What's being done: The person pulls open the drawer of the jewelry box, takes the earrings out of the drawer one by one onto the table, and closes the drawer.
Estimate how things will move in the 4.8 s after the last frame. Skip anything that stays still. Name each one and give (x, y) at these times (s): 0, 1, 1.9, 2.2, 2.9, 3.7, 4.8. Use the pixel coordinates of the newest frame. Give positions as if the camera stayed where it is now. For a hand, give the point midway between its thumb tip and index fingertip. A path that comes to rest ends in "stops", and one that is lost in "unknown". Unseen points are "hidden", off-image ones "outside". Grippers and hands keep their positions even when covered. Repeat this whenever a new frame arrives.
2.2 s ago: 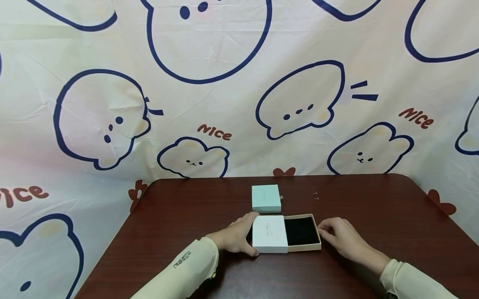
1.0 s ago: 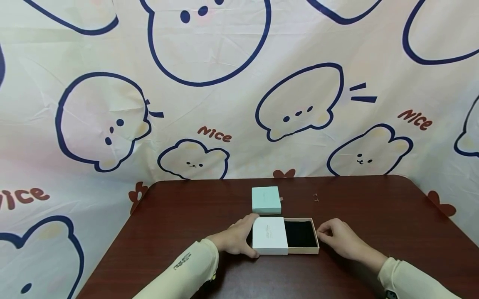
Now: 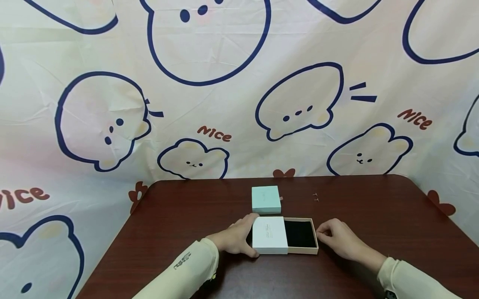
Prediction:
right hand: (311, 237) (309, 235) (305, 235) (304, 235) (303, 235) stops

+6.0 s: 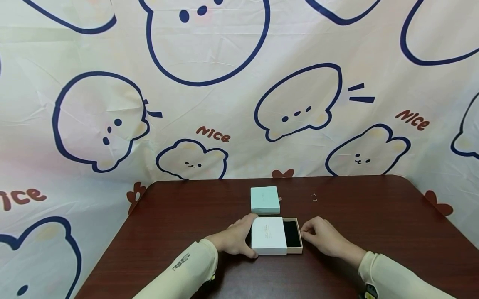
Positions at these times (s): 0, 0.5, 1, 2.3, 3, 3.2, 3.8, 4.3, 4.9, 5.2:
right hand: (296, 236) (295, 235) (294, 235) (290, 235) (289, 235) (288, 235) stops

